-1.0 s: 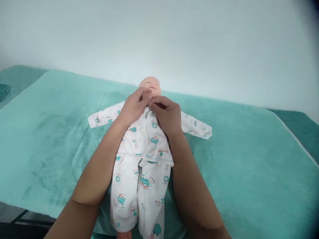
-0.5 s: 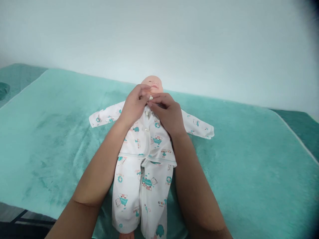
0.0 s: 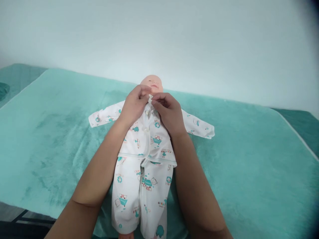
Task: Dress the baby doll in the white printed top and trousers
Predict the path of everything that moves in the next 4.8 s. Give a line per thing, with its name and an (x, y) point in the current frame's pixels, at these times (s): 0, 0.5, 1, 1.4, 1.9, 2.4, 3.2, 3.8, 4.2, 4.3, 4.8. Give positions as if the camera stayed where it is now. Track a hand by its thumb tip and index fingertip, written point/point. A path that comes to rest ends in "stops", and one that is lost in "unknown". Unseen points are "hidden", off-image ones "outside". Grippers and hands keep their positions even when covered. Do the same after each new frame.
left hand: (147, 97)/(152, 91) (146, 98)/(151, 93) (146, 97)/(150, 93) (145, 94)/(150, 91) (148, 110)/(146, 117) (153, 108)/(152, 111) (154, 111)/(155, 107) (151, 110)/(154, 103) (153, 108)/(151, 99) stops
right hand: (153, 102)/(153, 100) (156, 101)/(156, 99) (158, 100)/(158, 97) (157, 97)/(163, 111) (156, 117)/(161, 123) (156, 116)/(154, 117) (150, 118)/(154, 115) (149, 116)/(155, 114) (149, 115)/(156, 112) stops

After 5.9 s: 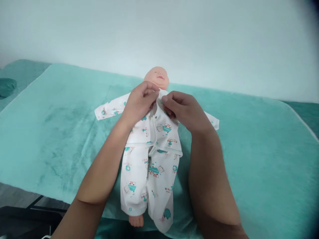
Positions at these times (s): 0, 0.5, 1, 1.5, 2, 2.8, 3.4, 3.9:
white printed baby top: (156, 122) (148, 117) (147, 116) (151, 117) (150, 117) (149, 117) (150, 115) (150, 118)
left hand: (158, 93)/(158, 93) (145, 124)/(149, 122) (147, 124)/(145, 125) (150, 125)/(149, 129) (149, 123)/(148, 127) (148, 123)/(149, 130) (147, 123)/(148, 130) (143, 122)/(145, 129)
right hand: (160, 98)/(168, 109) (159, 126)/(158, 126) (148, 128)/(155, 125) (167, 129)/(168, 131) (154, 133)/(155, 135) (151, 132)/(147, 132) (151, 130)/(156, 128) (153, 133)/(156, 138)

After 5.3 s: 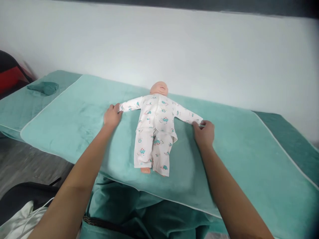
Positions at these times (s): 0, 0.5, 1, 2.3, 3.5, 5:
left hand: (121, 111)/(119, 105) (114, 109)/(117, 104) (120, 107)/(120, 103) (146, 176)/(145, 163) (141, 167)/(143, 159) (133, 124)/(136, 127)
right hand: (193, 123)/(199, 122) (202, 118)/(203, 115) (190, 123)/(194, 116) (162, 174)/(166, 172) (169, 175)/(169, 178) (171, 131)/(169, 133)

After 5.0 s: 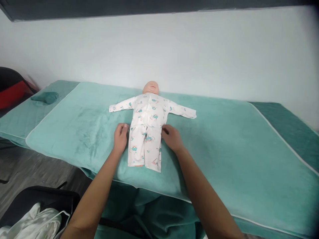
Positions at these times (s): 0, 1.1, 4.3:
left hand: (126, 124)/(129, 127) (131, 124)/(132, 125) (126, 166)/(130, 154)
right hand: (163, 129)/(162, 131) (165, 126)/(163, 123) unknown

